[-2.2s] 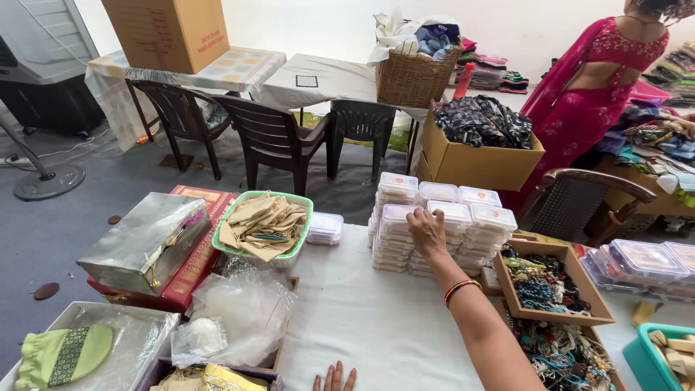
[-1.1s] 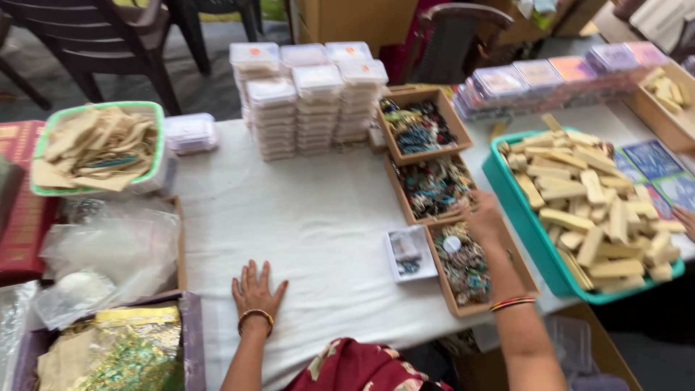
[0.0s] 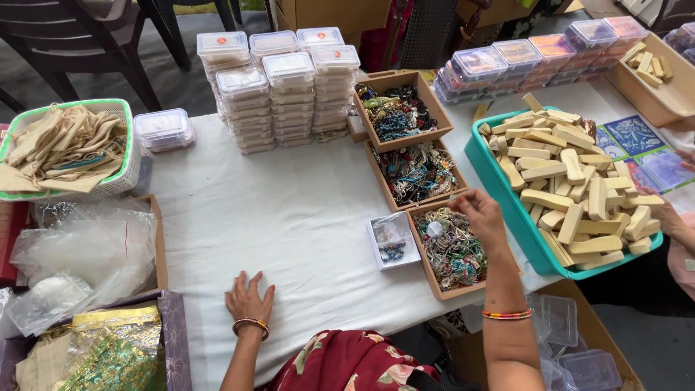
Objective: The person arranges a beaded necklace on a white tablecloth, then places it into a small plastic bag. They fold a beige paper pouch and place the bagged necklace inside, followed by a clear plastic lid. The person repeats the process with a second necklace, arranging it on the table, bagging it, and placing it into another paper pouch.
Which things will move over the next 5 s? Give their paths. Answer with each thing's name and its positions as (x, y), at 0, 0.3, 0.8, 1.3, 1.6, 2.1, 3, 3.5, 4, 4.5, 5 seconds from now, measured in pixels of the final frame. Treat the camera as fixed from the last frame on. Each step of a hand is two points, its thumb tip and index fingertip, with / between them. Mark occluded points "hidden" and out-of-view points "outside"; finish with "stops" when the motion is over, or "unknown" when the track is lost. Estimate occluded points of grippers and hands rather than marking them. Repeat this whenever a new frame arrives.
green beaded necklace: (447, 217) (414, 220) (276, 224) (307, 230) (296, 242) (294, 239) (281, 248) (289, 243) stops
left hand: (272, 286)/(256, 272) (312, 270)/(296, 249) (261, 265)/(202, 255) (278, 286)/(245, 268) (246, 264)/(211, 258) (242, 271)/(241, 260) (223, 273)/(223, 266) stops
right hand: (457, 201)/(454, 201) (413, 189)/(410, 185) (346, 181)/(342, 181) (359, 243)/(361, 234) (297, 265)/(298, 253) (314, 240)/(315, 216) (277, 238)/(277, 219) (334, 221)/(339, 203) (294, 227)/(296, 206) (324, 223)/(334, 200) (315, 236)/(319, 216)

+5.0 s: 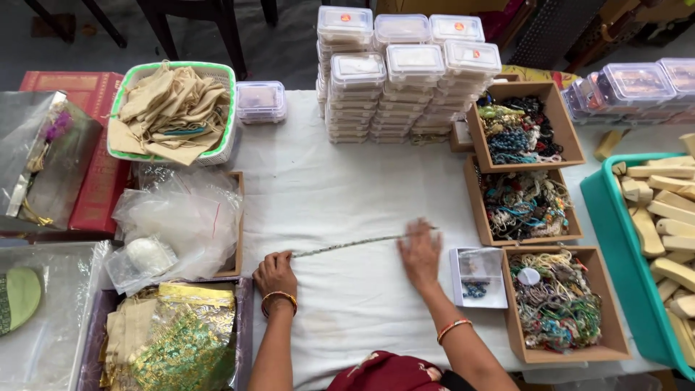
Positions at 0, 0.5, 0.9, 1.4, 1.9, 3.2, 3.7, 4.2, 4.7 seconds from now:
green beaded necklace: (356, 242) (355, 240) (339, 225) (328, 260) (325, 255) (329, 256) (334, 250) (338, 253) (354, 257)
left hand: (286, 256)/(287, 252) (287, 256)/(286, 253) (291, 256)/(288, 252) (307, 264)/(308, 244) (305, 259)/(306, 246) (300, 259)/(299, 248) (295, 253)/(297, 243) (301, 261)/(305, 262) (349, 261)/(349, 261)
right hand: (387, 244)/(395, 224) (377, 257)/(386, 232) (312, 249)/(323, 247) (344, 270)/(343, 257) (334, 270)/(339, 241) (356, 269)/(355, 244) (312, 271)/(314, 241) (363, 260)/(372, 231) (359, 251)/(358, 245)

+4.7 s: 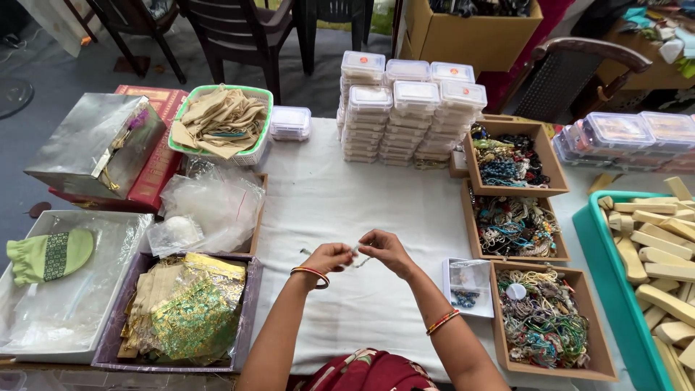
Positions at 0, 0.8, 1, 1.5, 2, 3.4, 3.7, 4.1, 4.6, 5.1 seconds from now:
green beaded necklace: (356, 256) (365, 258) (369, 247) (369, 251) (369, 261) (375, 251) (369, 253) (357, 263) (354, 278) (364, 276)
left hand: (351, 257)/(352, 259) (363, 252)/(368, 264) (351, 228)/(362, 230) (367, 246)/(375, 254) (365, 251)/(366, 258) (369, 243)/(372, 257) (372, 252)/(368, 253) (361, 260)/(359, 259) (293, 226)/(283, 216) (306, 223)/(309, 219)
right hand: (361, 247)/(360, 243) (367, 247)/(378, 247) (375, 248)/(375, 254) (377, 242)/(378, 241) (374, 262)/(372, 258) (366, 256)/(370, 247) (369, 260)/(365, 243) (360, 267)/(357, 254) (356, 273)/(353, 264) (367, 272)/(364, 263)

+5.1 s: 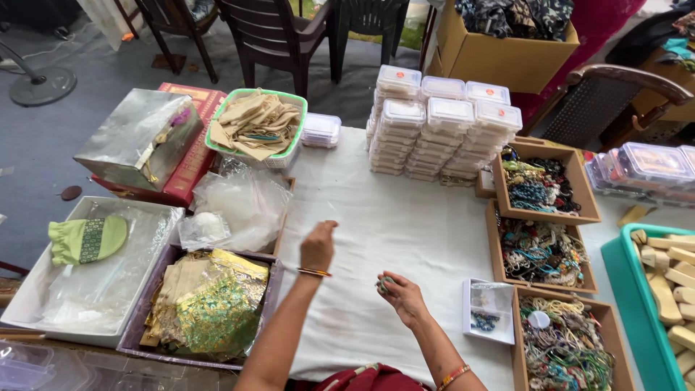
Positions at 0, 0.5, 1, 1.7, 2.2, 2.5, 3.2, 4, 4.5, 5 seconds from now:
green beaded necklace: (383, 286) (389, 284) (398, 284) (401, 278) (397, 281) (388, 277) (393, 284) (404, 294) (394, 291) (383, 277)
small clear plastic bag: (329, 215) (380, 270) (391, 280) (389, 278) (388, 281) (386, 278) (388, 283) (391, 293) (393, 289) (385, 274)
left hand: (330, 228)/(334, 223) (383, 271)/(379, 249) (406, 299)/(398, 254) (397, 292)/(390, 260) (393, 290)/(393, 255) (399, 288)/(392, 244) (395, 298)/(399, 247) (403, 314)/(405, 255) (414, 312)/(405, 252) (387, 287)/(382, 229)
right hand: (387, 282)/(384, 272) (389, 267)/(385, 264) (397, 274)/(394, 270) (418, 254)/(397, 260) (419, 252)/(400, 258) (416, 249)/(399, 251) (396, 288)/(391, 284) (409, 308)/(402, 300) (398, 288)/(398, 280) (409, 270)/(401, 254)

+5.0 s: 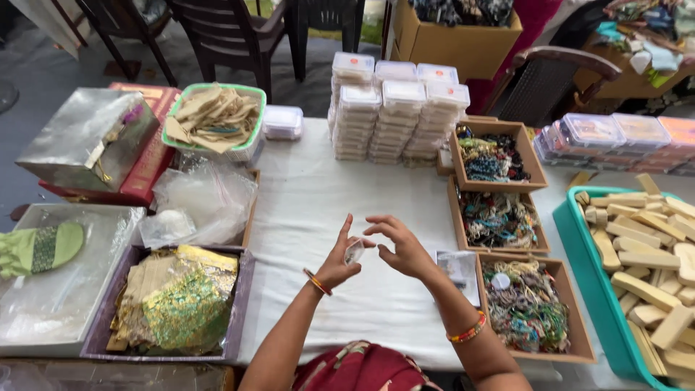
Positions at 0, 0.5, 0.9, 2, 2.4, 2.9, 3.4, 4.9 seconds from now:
green beaded necklace: (353, 255) (348, 272) (371, 248) (370, 250) (370, 248) (372, 270) (352, 257) hidden
small clear plastic bag: (354, 252) (351, 266) (370, 252) (367, 258) (368, 256) (369, 271) (352, 262) hidden
beige pouch: hidden hidden hidden (159, 255) (318, 230) (325, 238) (329, 236) (328, 248)
left hand: (357, 264)/(348, 210) (353, 262)/(344, 218) (198, 256)/(184, 243) (136, 255)/(129, 249) (330, 252)/(328, 244) (324, 261)/(324, 259) (334, 261)/(341, 251) (334, 274)/(318, 250)
right hand: (375, 243)/(366, 228) (357, 265)/(352, 247) (371, 264)/(371, 261) (370, 272)/(371, 265) (372, 272)/(371, 267) (371, 270)/(373, 263) (354, 262)/(360, 262) (346, 275)/(345, 258)

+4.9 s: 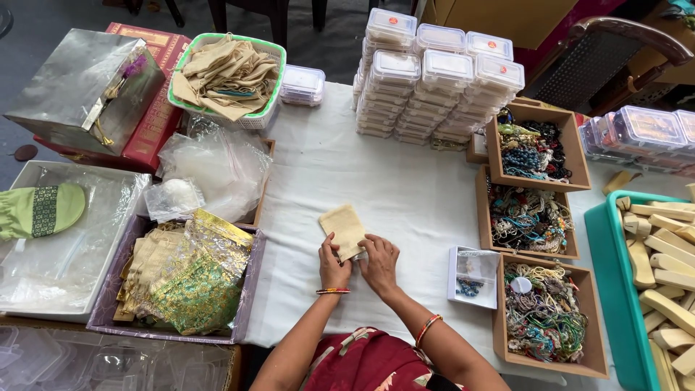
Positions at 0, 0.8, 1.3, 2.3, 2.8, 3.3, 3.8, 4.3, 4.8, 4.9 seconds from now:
beige pouch: (343, 230) (345, 235) (356, 242) (367, 249) (365, 240) (366, 240) (363, 253) stops
left hand: (348, 258)/(332, 232) (342, 265)/(333, 238) (341, 266)/(342, 255) (351, 265)/(354, 265) (364, 265)/(364, 261) (361, 264)/(361, 260) (357, 275)/(363, 270) (358, 243)/(365, 232) (351, 243)/(360, 233) (352, 243)/(362, 230)
right hand: (361, 261)/(361, 245) (352, 252)/(354, 245) (368, 266)/(370, 246) (393, 266)/(388, 269) (377, 261)/(376, 260) (376, 268)/(367, 254) (373, 278)/(365, 271) (379, 247)/(370, 234) (371, 247)/(373, 226) (370, 247)/(370, 223)

